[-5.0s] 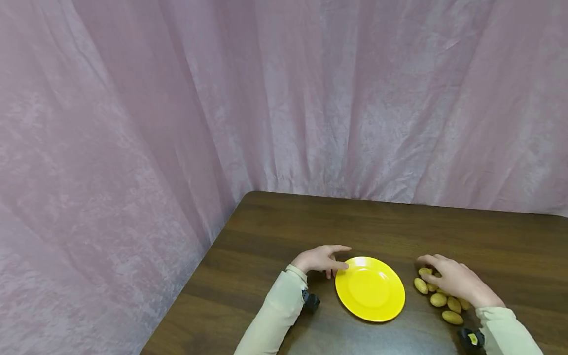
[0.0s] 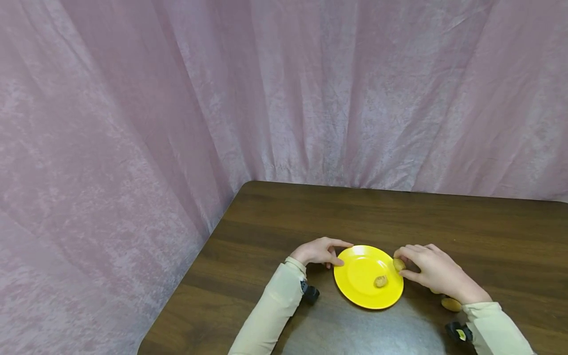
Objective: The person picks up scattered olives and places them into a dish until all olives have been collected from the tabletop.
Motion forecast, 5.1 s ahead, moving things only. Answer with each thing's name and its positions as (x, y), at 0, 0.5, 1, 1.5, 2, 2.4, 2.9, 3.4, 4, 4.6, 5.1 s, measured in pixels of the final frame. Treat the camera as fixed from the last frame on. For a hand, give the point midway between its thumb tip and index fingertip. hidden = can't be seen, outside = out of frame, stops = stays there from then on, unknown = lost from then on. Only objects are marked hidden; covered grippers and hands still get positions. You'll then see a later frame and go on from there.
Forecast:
yellow-green olive: (399, 265) (388, 266) (380, 272) stops
yellow-green olive: (431, 273) (431, 273) (431, 273) (431, 273) (431, 273) (431, 273) (427, 274) (425, 275) (415, 263) (394, 267) (377, 283)
right hand: (393, 268) (382, 268) (382, 267) (396, 262) (420, 266) (420, 273) (419, 276) (417, 277) (408, 264) (387, 271) (371, 285)

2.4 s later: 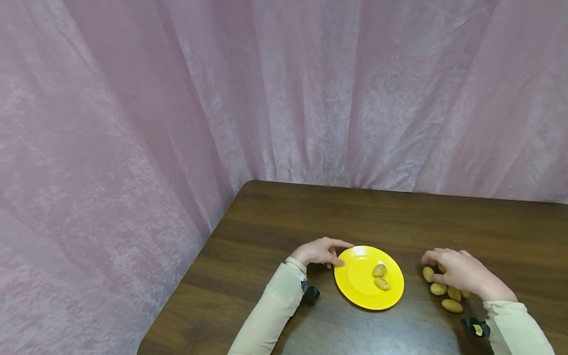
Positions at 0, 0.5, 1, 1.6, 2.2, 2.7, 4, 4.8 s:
yellow-green olive: (428, 274) (428, 274) (426, 275) (417, 263) (395, 267) (378, 283) (370, 286) (370, 286)
right hand: (421, 273) (420, 276) (418, 277) (409, 264) (388, 271) (371, 285) (417, 264) (433, 270)

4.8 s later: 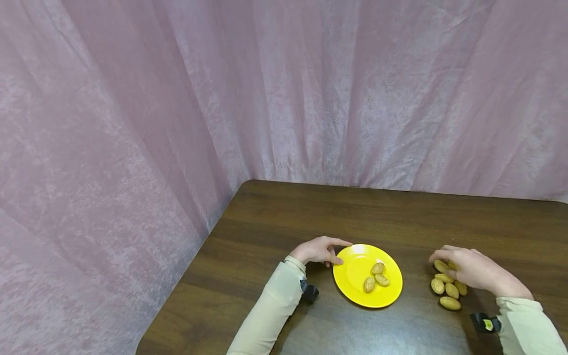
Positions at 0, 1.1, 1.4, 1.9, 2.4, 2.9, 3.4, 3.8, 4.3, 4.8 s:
yellow-green olive: (441, 266) (443, 265) (440, 259) (425, 254) (407, 255) (389, 256) (365, 263) (361, 272) (360, 274) (359, 278)
right hand: (431, 268) (434, 268) (429, 263) (415, 255) (398, 255) (380, 257) (358, 266) (354, 276) (355, 279) (361, 274)

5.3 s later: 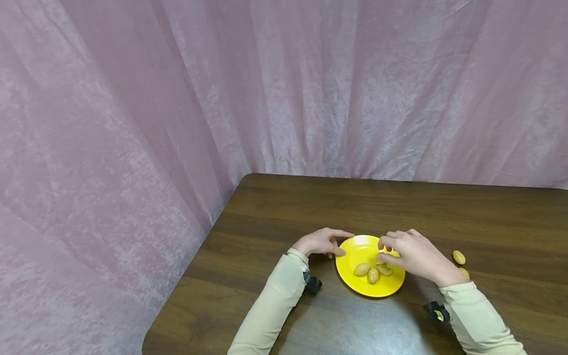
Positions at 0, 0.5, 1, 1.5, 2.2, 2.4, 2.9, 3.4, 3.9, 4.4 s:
yellow-green olive: (439, 276) (439, 276) (439, 276) (439, 274) (437, 271) (432, 267) (418, 259) (402, 249) (378, 249) (369, 255)
right hand: (375, 256) (396, 255) (419, 263) (429, 274) (427, 274) (422, 272) (409, 262) (394, 251) (372, 251) (363, 258)

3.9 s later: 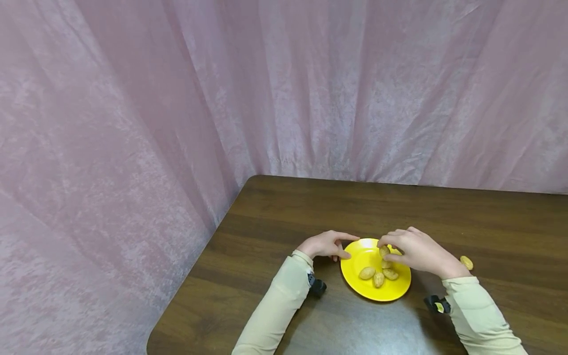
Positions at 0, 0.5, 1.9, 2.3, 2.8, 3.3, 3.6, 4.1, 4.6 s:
yellow-green olive: (384, 252) (374, 258) (366, 259) stops
yellow-green olive: (454, 270) (454, 270) (454, 270) (454, 270) (454, 270) (454, 269) (450, 267) (429, 253) (395, 243)
right hand: (378, 254) (368, 261) (401, 250) (421, 257) (447, 266) (447, 270) (442, 268) (419, 255) (387, 247)

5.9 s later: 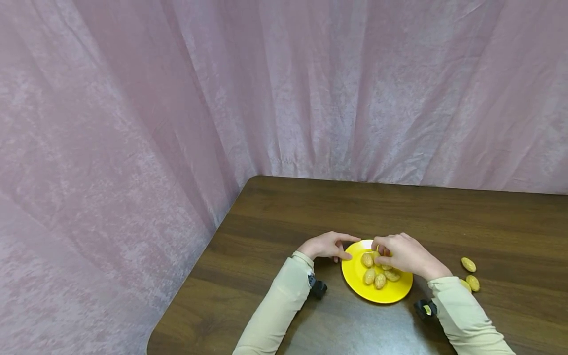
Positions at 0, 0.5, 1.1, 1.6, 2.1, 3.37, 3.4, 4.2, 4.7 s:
yellow-green olive: (469, 264) (469, 264) (469, 264) hidden hidden (465, 262) (464, 261) (419, 260) (383, 255)
right hand: (371, 257) (376, 253) (383, 252) (407, 257) (441, 256) (453, 264) (452, 263) (409, 264) (374, 259)

